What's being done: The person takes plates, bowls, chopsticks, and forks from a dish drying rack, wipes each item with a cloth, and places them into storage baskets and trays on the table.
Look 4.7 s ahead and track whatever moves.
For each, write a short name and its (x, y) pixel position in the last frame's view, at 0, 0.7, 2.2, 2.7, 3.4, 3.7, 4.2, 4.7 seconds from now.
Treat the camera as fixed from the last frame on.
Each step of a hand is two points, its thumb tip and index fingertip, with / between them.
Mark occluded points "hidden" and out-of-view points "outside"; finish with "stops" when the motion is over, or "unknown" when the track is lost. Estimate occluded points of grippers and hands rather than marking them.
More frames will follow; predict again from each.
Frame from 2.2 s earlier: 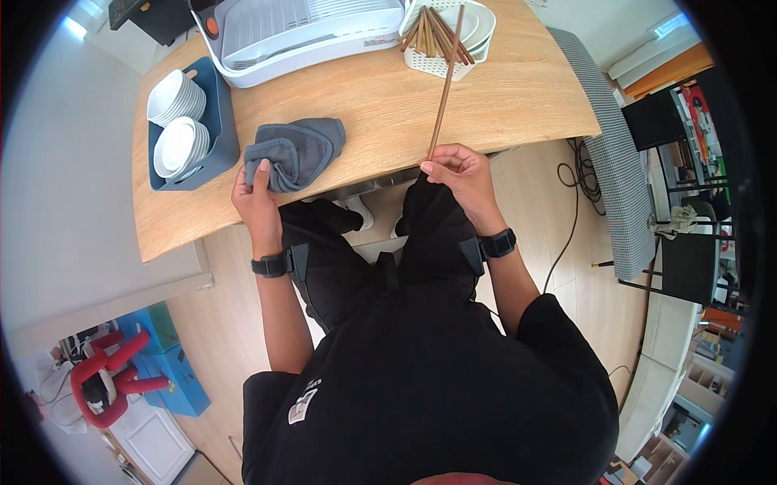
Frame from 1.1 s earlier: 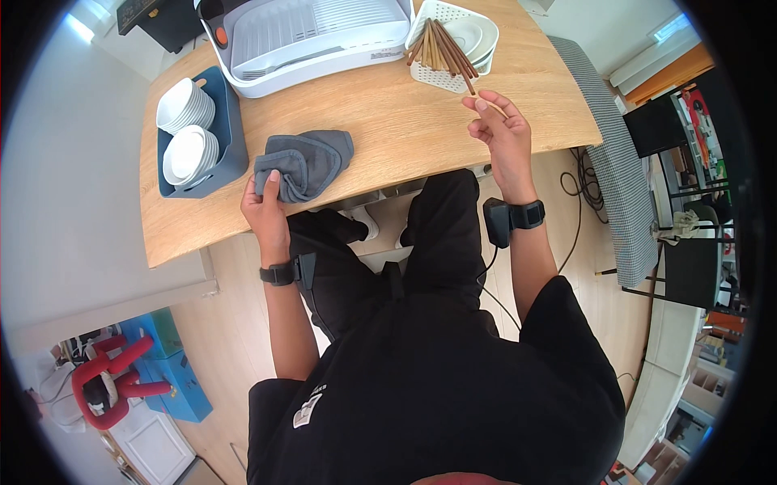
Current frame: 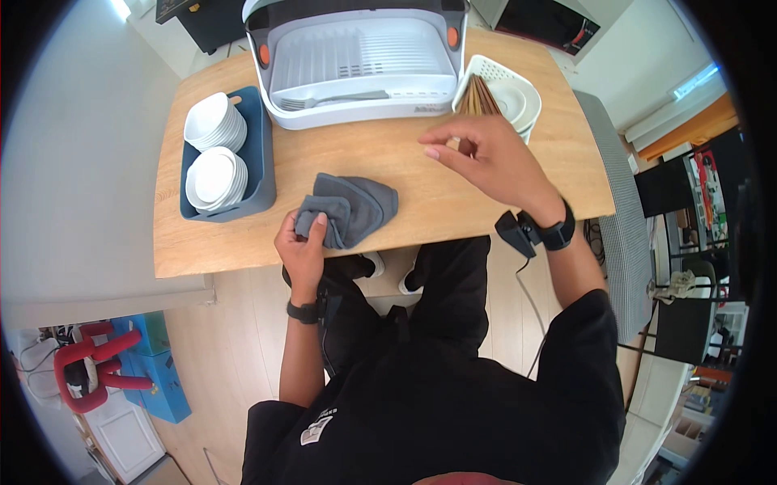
gray cloth: (347, 209) (351, 206) (349, 205) (350, 206) (348, 206) (347, 206) (330, 200) (358, 239)
metal fork with plain handle: (330, 98) (330, 98) (330, 98) (331, 99) (337, 100) (339, 97) (347, 106) (349, 256)
right hand: (433, 148)/(430, 141) (345, 99)/(356, 105) (367, 98)/(368, 87) (371, 91)/(369, 84) (373, 92)/(371, 85) (373, 87)/(371, 82) (401, 116)/(406, 119) (390, 279)/(398, 277)

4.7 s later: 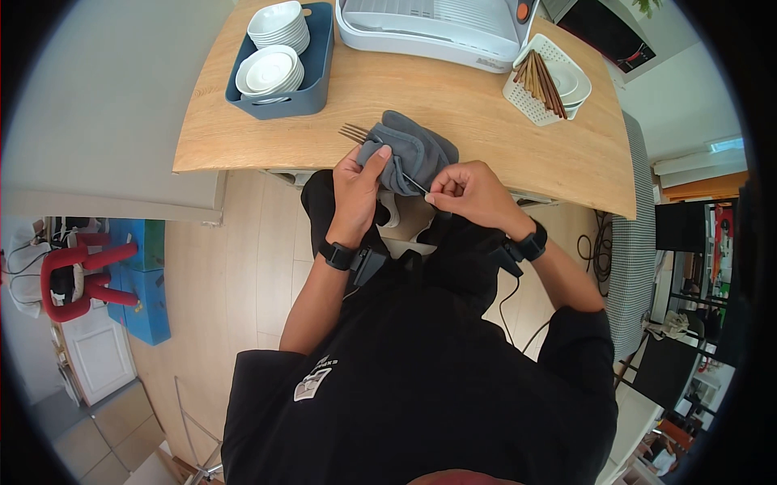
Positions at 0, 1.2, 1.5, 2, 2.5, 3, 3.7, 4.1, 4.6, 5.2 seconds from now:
gray cloth: (409, 150) (450, 189) (454, 185) (450, 185) (465, 223) (452, 227) (459, 218) (439, 169) (426, 161) (404, 139)
metal fork with plain handle: (395, 166) (446, 182) (450, 182) (440, 187) (480, 207) (516, 205) (470, 193) (430, 179) (436, 178) (491, 164)
left hand: (386, 146)/(392, 142) (438, 175)/(441, 168) (440, 173)/(445, 169) (443, 175)/(442, 170) (467, 228)/(467, 210) (456, 228)/(456, 211) (463, 208)/(460, 193) (406, 149)/(416, 141) (395, 144)/(399, 138) (373, 121)/(374, 115)
right hand: (430, 199)/(437, 201) (450, 224)/(450, 227) (454, 222)/(456, 224) (450, 227)/(455, 229) (493, 198)/(495, 194) (549, 190)/(544, 189) (481, 196)/(479, 190) (465, 230)/(463, 229) (477, 227)/(475, 230) (531, 207)/(519, 213)

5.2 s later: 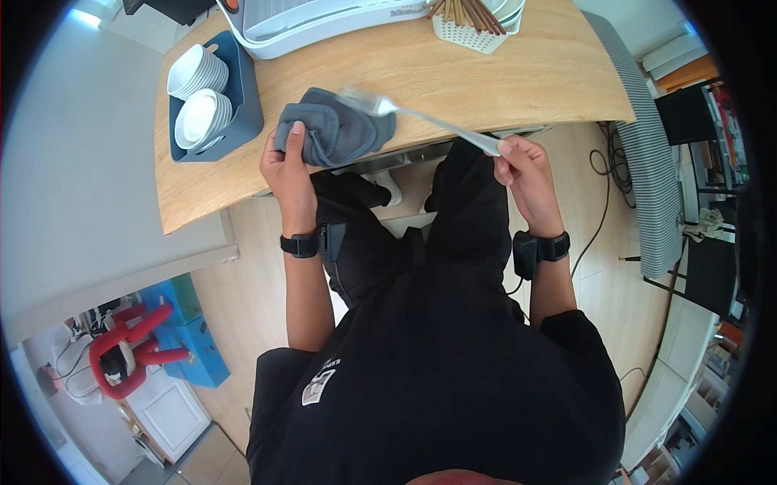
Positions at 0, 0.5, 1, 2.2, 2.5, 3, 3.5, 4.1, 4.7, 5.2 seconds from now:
gray cloth: (336, 127) (333, 124) (334, 124) (342, 121) (342, 120) (341, 121) (340, 121) (321, 115) (358, 119) (367, 128)
metal fork with plain handle: (425, 118) (500, 33) (475, 9) hidden hidden hidden hidden hidden hidden hidden
metal fork with patterned handle: hidden (311, 20) (311, 20) (311, 20) (311, 20) (308, 19) (304, 15) (333, 12) (342, 131) (352, 140)
left hand: (297, 125)/(299, 118) (298, 124)/(293, 120) (301, 128)/(295, 123) (316, 126)/(303, 123) (317, 126)/(303, 124) (316, 125)/(303, 124) (315, 124)/(301, 121) (280, 117)/(286, 111) (310, 124)/(329, 118) (331, 129)/(342, 119)
right hand: (498, 146)/(488, 157) (536, 85)/(516, 79) (491, 29)/(478, 31) (333, 5)/(339, 5) (334, 8)/(336, 9) (337, 8)/(339, 8) (336, 1)/outside outside (389, 147)/(385, 143) (403, 161)/(401, 161)

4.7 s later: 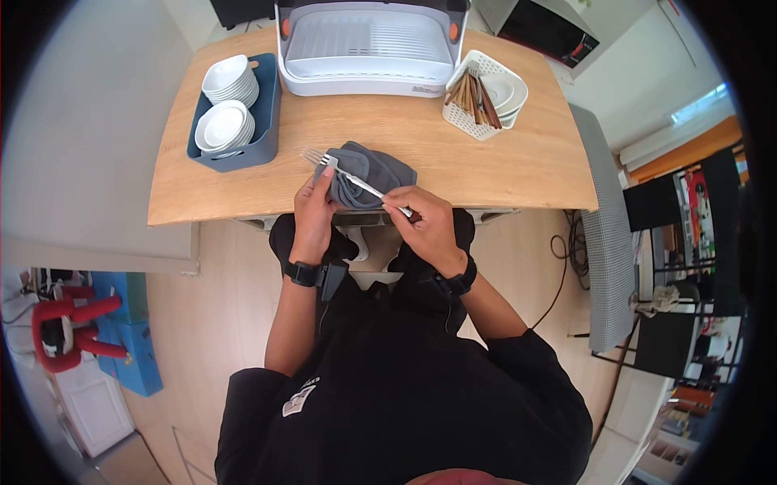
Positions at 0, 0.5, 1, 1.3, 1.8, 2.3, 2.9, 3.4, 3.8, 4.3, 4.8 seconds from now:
gray cloth: (368, 175) (375, 185) (362, 180) (351, 170) (351, 173) (375, 184) (387, 209) (411, 234) (401, 245) (401, 238) (400, 220)
metal fork with patterned handle: (358, 182) (362, 192) (365, 199) (370, 200) (380, 202) (369, 195) (383, 203) (447, 219) (458, 218) (445, 218) (461, 227)
left hand: (327, 168)/(343, 167) (346, 178)/(355, 172) (327, 171)/(337, 165) (320, 167)/(323, 163) (321, 169)/(325, 161) (342, 174)/(352, 168) (385, 212)/(376, 200) (408, 250)/(405, 231) (404, 250)/(400, 232) (404, 243)/(398, 227) (382, 202)/(386, 196)
right hand: (391, 205)/(389, 201) (398, 220)/(396, 219) (406, 230)/(401, 235) (413, 234)/(410, 237) (421, 235)/(416, 237) (409, 232)/(405, 235) (422, 225)/(423, 215) (467, 206)/(465, 203) (488, 203)/(481, 212) (470, 205)/(463, 212) (486, 199)/(475, 211)

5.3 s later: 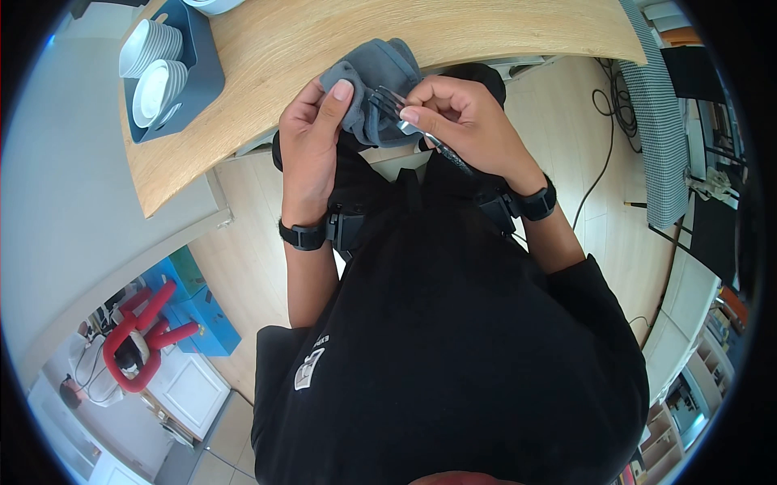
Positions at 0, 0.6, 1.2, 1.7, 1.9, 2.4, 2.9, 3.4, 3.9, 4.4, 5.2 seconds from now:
gray cloth: (370, 87) (375, 93) (373, 95) (375, 96) (376, 96) (377, 98) (377, 100) (381, 101) (379, 101) (380, 100) (385, 102)
metal fork with patterned handle: (427, 136) (411, 130) stops
left hand: (344, 83)/(354, 70) (357, 96)/(360, 76) (359, 102)/(358, 74) unknown

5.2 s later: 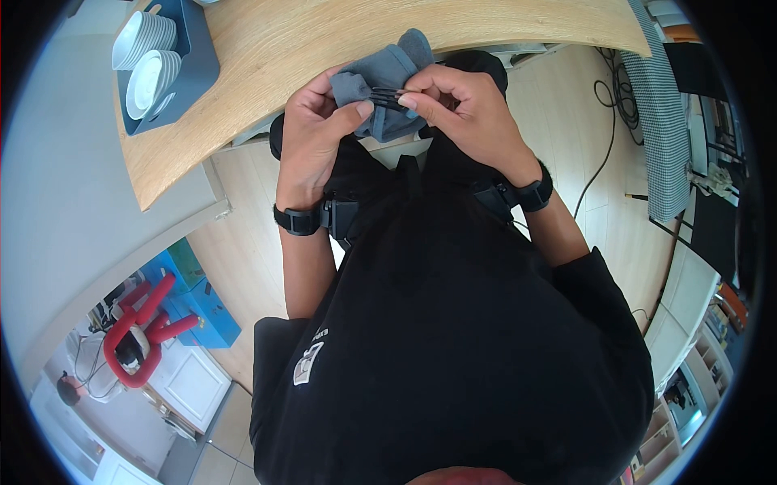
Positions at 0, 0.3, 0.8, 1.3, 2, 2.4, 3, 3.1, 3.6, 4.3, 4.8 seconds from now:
gray cloth: (382, 85) (381, 81) (381, 79) (375, 77) (376, 80) (379, 83) (384, 87) (385, 87) (374, 84) (352, 74) (308, 63)
metal fork with patterned handle: (414, 113) (407, 96) (409, 102) (403, 89) (401, 86) (403, 89) (402, 90) (403, 90) (413, 100) (395, 98) (388, 71)
right hand: (406, 101)/(411, 100) (408, 95)/(413, 90) (405, 93)/(407, 95) (409, 91)/(411, 86) (411, 92)/(412, 80) (415, 94)/(417, 87) (416, 94)/(417, 86) (415, 95)/(417, 86) (411, 89)/(412, 87) (427, 102)/(425, 99) (466, 87)/(460, 95)

